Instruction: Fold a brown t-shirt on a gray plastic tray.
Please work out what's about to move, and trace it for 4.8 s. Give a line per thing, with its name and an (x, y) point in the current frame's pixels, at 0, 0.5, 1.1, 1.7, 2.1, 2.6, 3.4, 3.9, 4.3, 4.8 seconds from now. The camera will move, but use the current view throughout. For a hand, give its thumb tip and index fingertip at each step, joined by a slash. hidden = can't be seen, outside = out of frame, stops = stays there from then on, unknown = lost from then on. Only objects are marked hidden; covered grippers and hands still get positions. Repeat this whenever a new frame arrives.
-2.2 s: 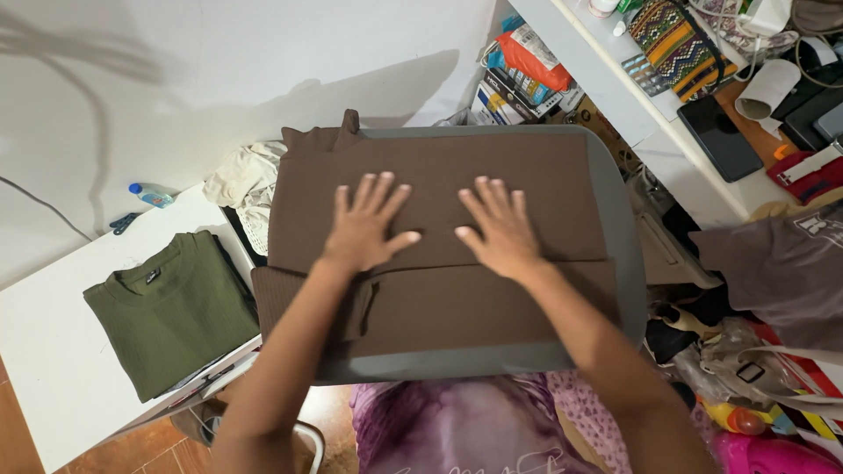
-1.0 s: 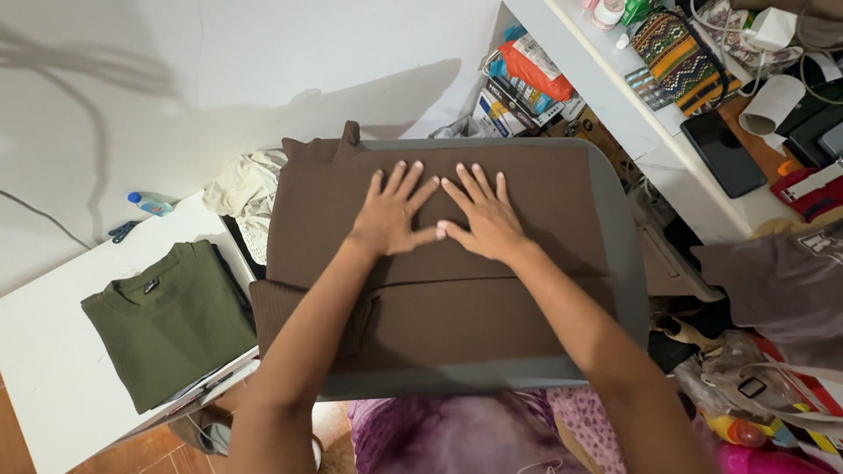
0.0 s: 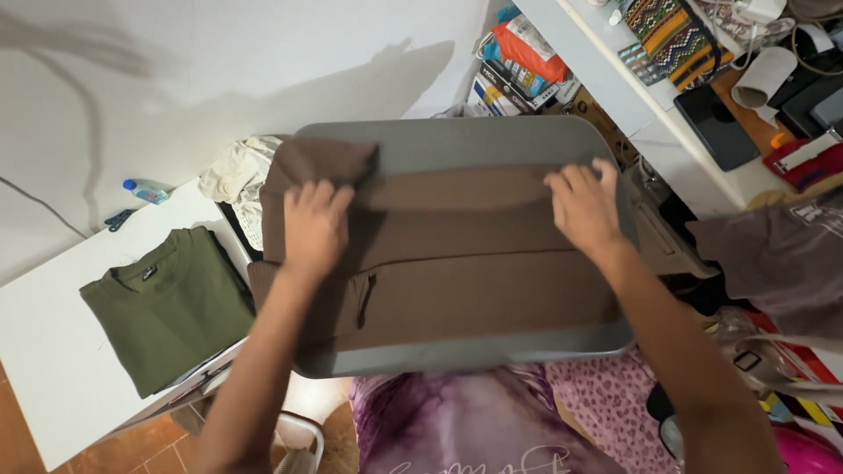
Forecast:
brown t-shirt: (437, 250) (434, 231) (428, 218) (443, 217) (449, 225) (433, 237) (435, 232) stops
left hand: (339, 210)/(349, 194) (346, 210)/(353, 192) (342, 220)/(355, 203) (437, 241)/(436, 201) (475, 246)/(475, 208) (406, 242)/(399, 230) (367, 234)/(344, 210) (342, 238)/(339, 232) (307, 236)/(282, 214) (276, 188)/(261, 171)
right hand: (558, 189)/(548, 182) (549, 199)/(539, 191) (564, 207)/(549, 200) (511, 208)/(517, 175) (546, 215)/(550, 183) (465, 232)/(463, 203) (382, 175)/(388, 166) (357, 263)/(328, 221) (373, 255)/(340, 252) (354, 284)/(327, 267)

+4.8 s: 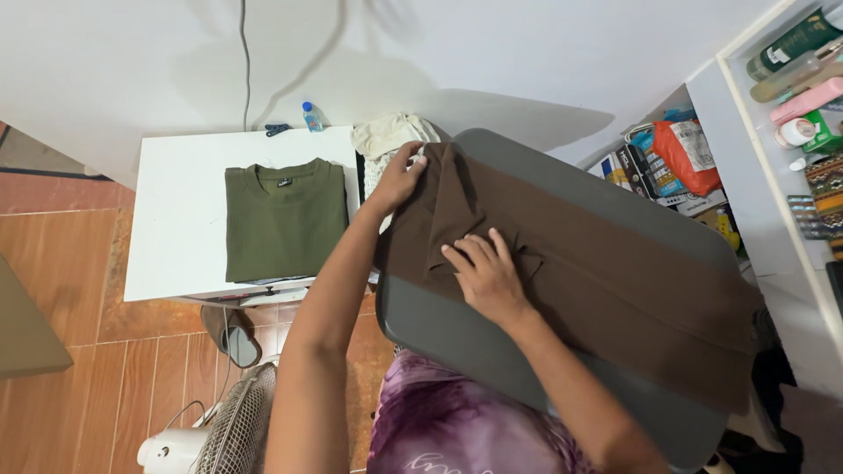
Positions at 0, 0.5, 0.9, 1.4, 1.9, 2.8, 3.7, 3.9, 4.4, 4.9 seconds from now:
left hand: (424, 160)/(419, 140) (421, 158)/(419, 147) (412, 149)/(417, 140) (407, 148)/(417, 139) (398, 157)/(407, 155) (452, 226)/(450, 229) (444, 208)/(434, 195) (440, 218)/(426, 192) (368, 210)/(356, 215) (351, 211)/(361, 207)
right hand: (456, 276)/(447, 249) (480, 263)/(470, 254) (487, 270)/(473, 262) (489, 272)/(477, 263) (481, 283)/(470, 273) (473, 279)/(486, 226) (524, 220)/(531, 189) (517, 221)/(514, 204) (468, 251)/(470, 227) (466, 253)/(468, 229)

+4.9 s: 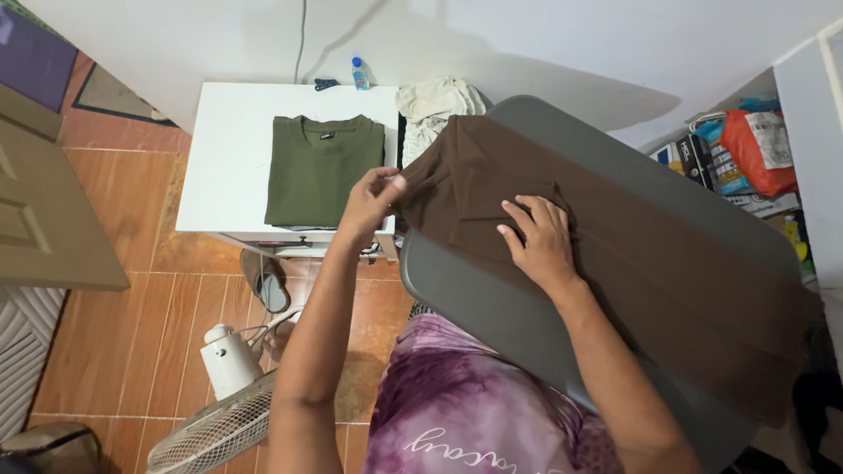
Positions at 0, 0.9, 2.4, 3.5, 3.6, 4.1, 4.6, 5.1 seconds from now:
brown t-shirt: (590, 261) (608, 257) stops
left hand: (391, 174)/(400, 172) (583, 238)/(588, 202) (575, 224)/(587, 186) (609, 284)/(633, 251) (613, 284)/(638, 252) (549, 225)/(555, 187) (469, 206)/(462, 163) (542, 196)/(544, 164)
right hand: (502, 228)/(507, 204) (591, 246)/(596, 235) (715, 294)/(748, 279) (738, 329)/(762, 318) (681, 298)/(699, 279) (568, 243)/(585, 211) (540, 230)/(549, 200) (538, 219)/(549, 193)

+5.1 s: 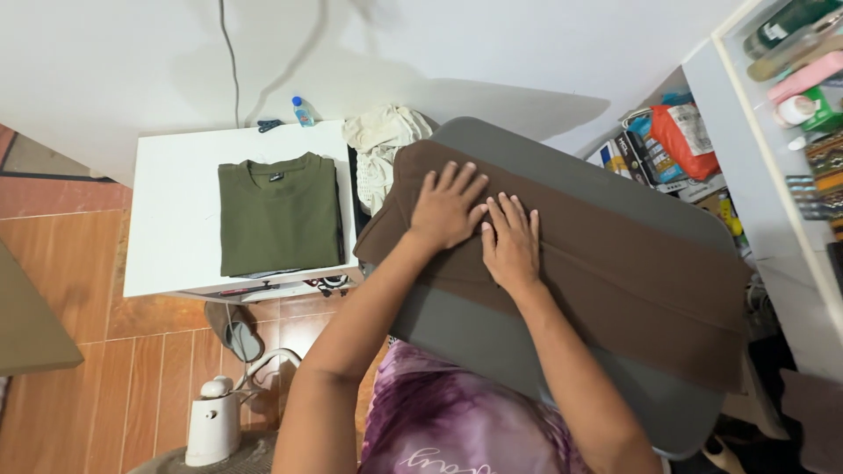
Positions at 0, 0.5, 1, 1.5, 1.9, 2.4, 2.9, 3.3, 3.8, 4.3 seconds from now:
left hand: (485, 205)/(482, 174) (485, 192)/(479, 166) (495, 212)/(495, 176) (498, 210)/(500, 178) (570, 276)/(582, 238) (578, 285)/(584, 239) (603, 299)/(616, 260) (605, 303)/(619, 261) (527, 239)/(529, 203) (492, 248)/(498, 211)
right hand: (485, 227)/(491, 201) (487, 223)/(495, 196) (507, 210)/(527, 188) (639, 259)/(669, 242) (577, 252)/(592, 226) (700, 278)/(726, 267) (664, 304)/(691, 284) (615, 294)/(644, 269) (522, 259)/(540, 222) (491, 248)/(502, 211)

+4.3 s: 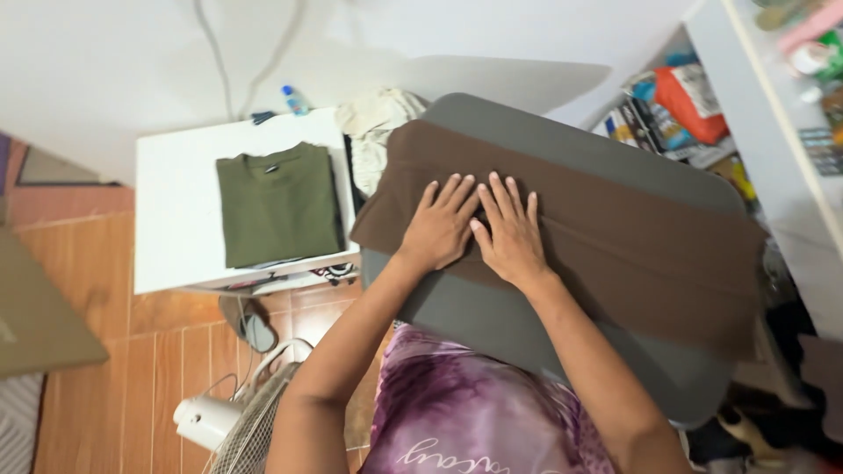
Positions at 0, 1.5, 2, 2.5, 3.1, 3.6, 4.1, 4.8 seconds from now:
left hand: (474, 225)/(478, 188) (484, 171)/(472, 138) (519, 210)/(523, 178) (549, 235)/(549, 195) (573, 260)/(587, 219) (615, 293)/(628, 248) (629, 297)/(640, 245) (618, 255)/(628, 223)
right hand: (473, 226)/(483, 188) (487, 223)/(497, 186) (562, 209)/(583, 180) (665, 234)/(698, 215) (666, 270)/(686, 247) (657, 238)/(674, 213) (732, 293)/(733, 308) (722, 270)/(753, 264)

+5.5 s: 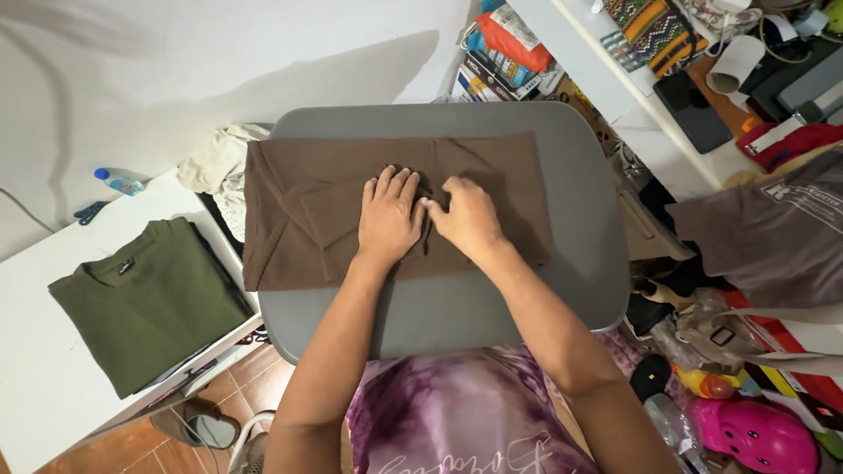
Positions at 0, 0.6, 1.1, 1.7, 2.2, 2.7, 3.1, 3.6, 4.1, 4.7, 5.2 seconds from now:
left hand: (423, 201)/(414, 173) (458, 203)/(448, 167) (456, 207)/(445, 167) (454, 209)/(444, 168) (451, 209)/(441, 168) (453, 209)/(444, 169) (454, 208)/(447, 168) (444, 207)/(444, 182) (445, 207)/(448, 181) (456, 237)/(449, 182) (455, 232)/(448, 184)
right hand: (433, 202)/(449, 190) (463, 210)/(464, 183) (494, 162)/(509, 137) (474, 231)/(498, 189) (455, 178)/(459, 150) (505, 193)/(521, 163) (439, 265)/(463, 209) (435, 191)/(439, 157) (498, 165)/(517, 139) (439, 257)/(466, 194) (438, 284)/(466, 205)

